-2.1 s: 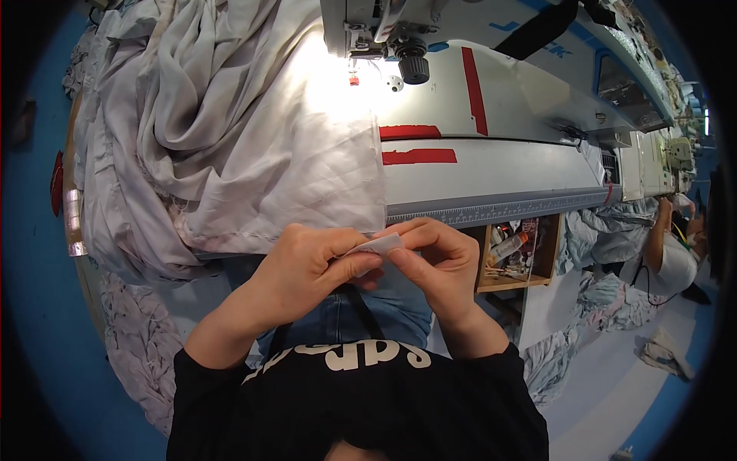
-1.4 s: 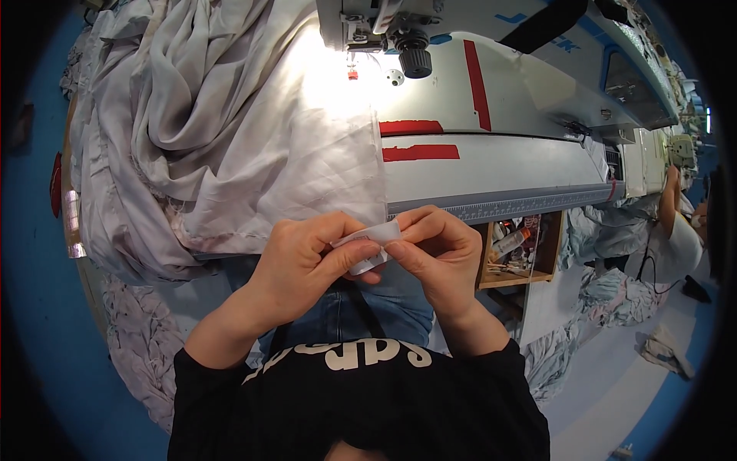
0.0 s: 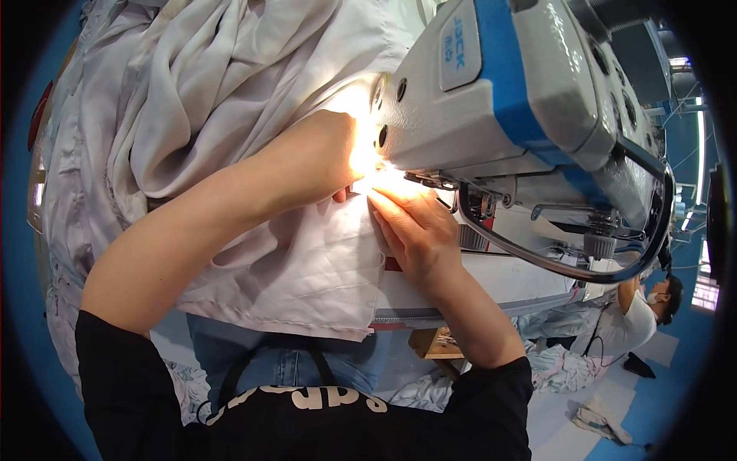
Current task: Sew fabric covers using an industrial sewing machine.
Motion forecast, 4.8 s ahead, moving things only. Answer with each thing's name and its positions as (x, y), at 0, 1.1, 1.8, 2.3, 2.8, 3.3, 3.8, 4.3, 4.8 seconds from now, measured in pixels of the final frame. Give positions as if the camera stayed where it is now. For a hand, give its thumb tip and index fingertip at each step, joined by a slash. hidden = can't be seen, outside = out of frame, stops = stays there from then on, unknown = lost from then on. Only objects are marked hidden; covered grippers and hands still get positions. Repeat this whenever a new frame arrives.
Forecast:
pale lilac satin fabric cover: (225, 150) (223, 144) (151, 166) (110, 154) (51, 158) hidden (111, 182) (124, 166) (122, 172)
left hand: (371, 171)/(352, 177) (337, 191)/(365, 176) (172, 234)/(111, 201) (130, 213)/(73, 173) unknown
right hand: (381, 214)/(376, 195) (383, 211)/(375, 187) (310, 351)/(302, 334) (323, 306)/(314, 302) (472, 305)/(481, 289) unknown

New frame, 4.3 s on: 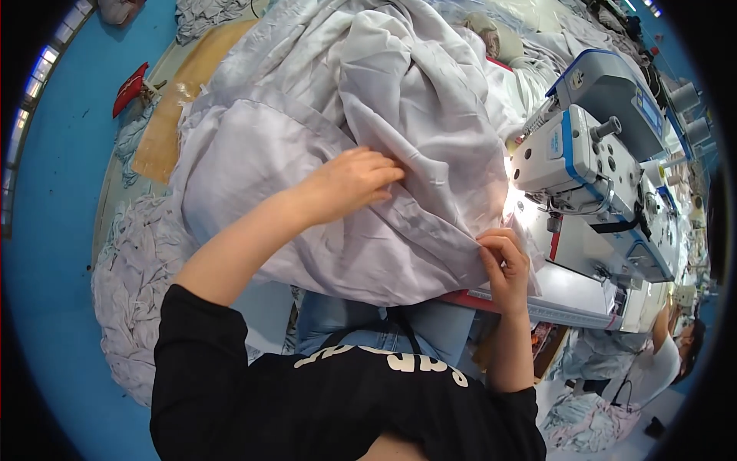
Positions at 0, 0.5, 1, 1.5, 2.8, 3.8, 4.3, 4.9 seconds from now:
pale lilac satin fabric cover: (351, 156) (359, 159) (344, 141) (317, 140) (312, 132) (358, 108) (329, 121) (328, 136)
left hand: (382, 198)/(397, 180) (297, 130)/(299, 123) (65, 127)/(73, 116) unknown
right hand: (484, 253)/(485, 248) (465, 278)/(474, 271) (421, 253)/(423, 247) (387, 223)/(387, 214) (415, 195)/(422, 190) (344, 187)/(350, 179) (391, 183)/(369, 157) (402, 227)/(399, 204)

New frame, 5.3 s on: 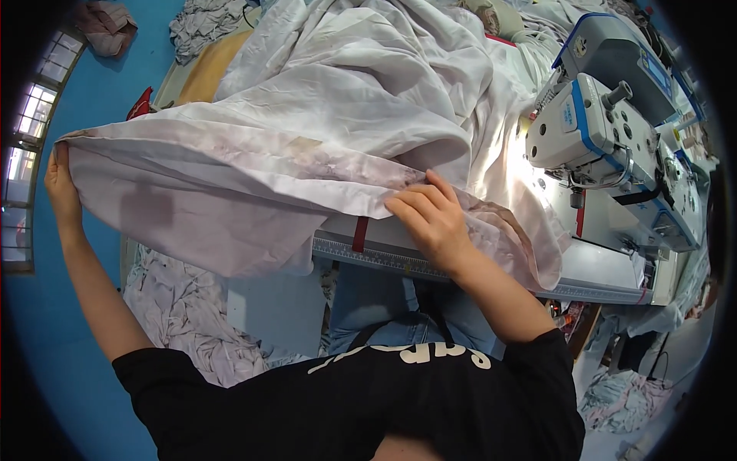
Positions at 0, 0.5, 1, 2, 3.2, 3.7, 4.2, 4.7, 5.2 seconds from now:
pale lilac satin fabric cover: (328, 144) (329, 130) (275, 142) (412, 131) (399, 129) (406, 126) (399, 123) (392, 127) (410, 141)
left hand: (63, 146)/(75, 140) (62, 155)/(73, 145) (96, 151)/(108, 146) (390, 213)/(424, 166) (196, 138)/(205, 137) (193, 148)/(201, 145) (196, 153)/(202, 151) (212, 154)/(218, 149) (345, 120)/(336, 84)
right hand: (404, 216)/(394, 202) (402, 189)/(405, 180) (481, 206)/(485, 205) (413, 211)/(419, 205) (501, 242)/(503, 231) (521, 235)/(525, 230) (525, 232)/(532, 227) (535, 278)/(541, 277) (490, 285)/(492, 279)

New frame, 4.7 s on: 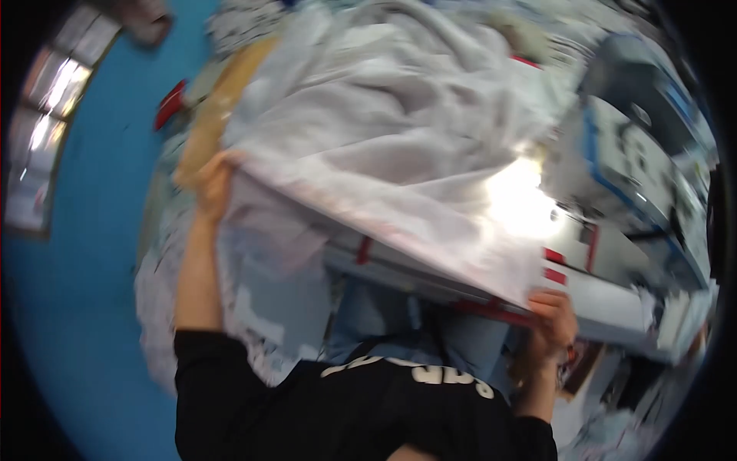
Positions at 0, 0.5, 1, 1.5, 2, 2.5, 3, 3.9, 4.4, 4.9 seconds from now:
pale lilac satin fabric cover: (380, 150) (402, 162) (414, 179) (426, 184) (469, 155) (464, 162) (457, 162) (454, 153) (457, 150) (440, 165)
left hand: (218, 167)/(225, 162) (343, 139)/(335, 104) (370, 130)/(362, 121) (374, 119)/(363, 110) (490, 240)/(499, 228) (494, 251)/(510, 234) (492, 255)/(508, 227) (485, 261)/(515, 221) (487, 249)/(518, 214) (478, 248)/(509, 218)
right hand: (520, 304)/(525, 304) (476, 307)/(477, 302) (488, 311)/(487, 306) (503, 296)/(499, 291) (504, 287)/(504, 279) (506, 291)/(504, 283) (512, 281)/(510, 272) (521, 242)/(516, 230) (562, 217)/(562, 203) (591, 199)/(592, 196)

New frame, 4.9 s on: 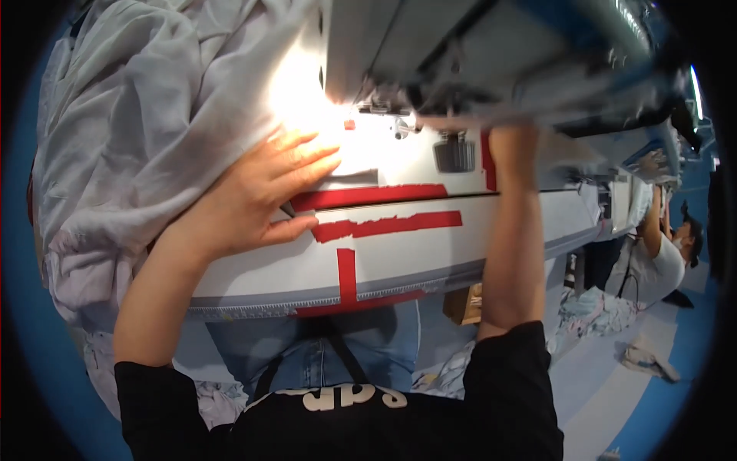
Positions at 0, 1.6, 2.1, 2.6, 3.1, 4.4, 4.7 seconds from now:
pale lilac satin fabric cover: (173, 127) (160, 109) (183, 83) (194, 81) (184, 97) (175, 92) (175, 93)
thin white fabric tie strip: hidden (415, 218) (376, 141) (368, 166) (368, 156) (356, 142) (351, 140)
left hand: (314, 214)/(346, 157) (393, 218)/(394, 191) (339, 153)/(359, 135) (330, 158)/(352, 137) (330, 154)/(351, 134) (323, 143)/(343, 130) (320, 142)/(338, 127)
right hand: (488, 99)/(490, 96) (423, 218)/(427, 206) (427, 171)/(433, 146) (412, 186)/(421, 154) (431, 162)/(437, 144) (470, 150)/(479, 123) (444, 147)/(462, 105)

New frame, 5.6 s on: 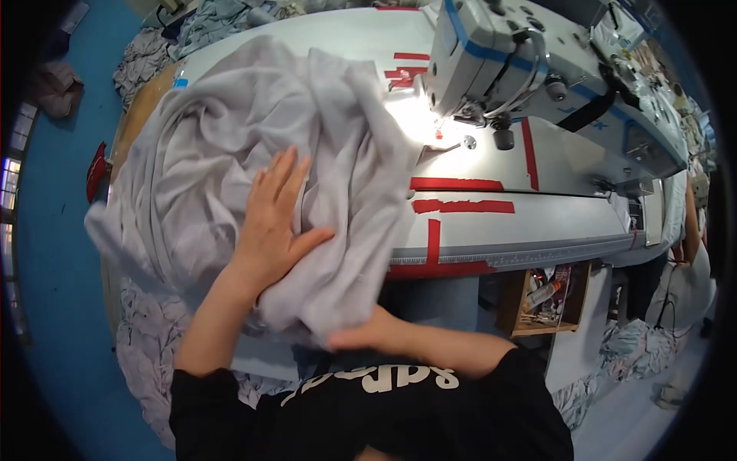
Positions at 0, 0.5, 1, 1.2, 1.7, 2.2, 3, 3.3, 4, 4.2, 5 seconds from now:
pale lilac satin fabric cover: (265, 184) (298, 213) (336, 252) (340, 267) (353, 276) (359, 260) (358, 250) (367, 240) (380, 227) (383, 222) (378, 212)
left hand: (315, 220)/(300, 165) (231, 182)/(218, 150) (287, 203)/(289, 188) (403, 245)/(428, 210) (390, 260)/(382, 252) (429, 319)/(409, 325) (440, 332)/(424, 332) (441, 321)/(438, 314) (411, 161)/(421, 150) (406, 151)/(416, 140) (396, 132)/(407, 121)
right hand: (335, 347)/(317, 307) (389, 338)/(378, 307) (394, 368)/(397, 367) (395, 358)/(403, 371) (403, 373)/(423, 373) (439, 311)/(428, 305) (423, 358)/(428, 357) (449, 305)/(440, 295) (445, 297)/(434, 290) (447, 289)/(437, 282) (466, 243)/(457, 230)

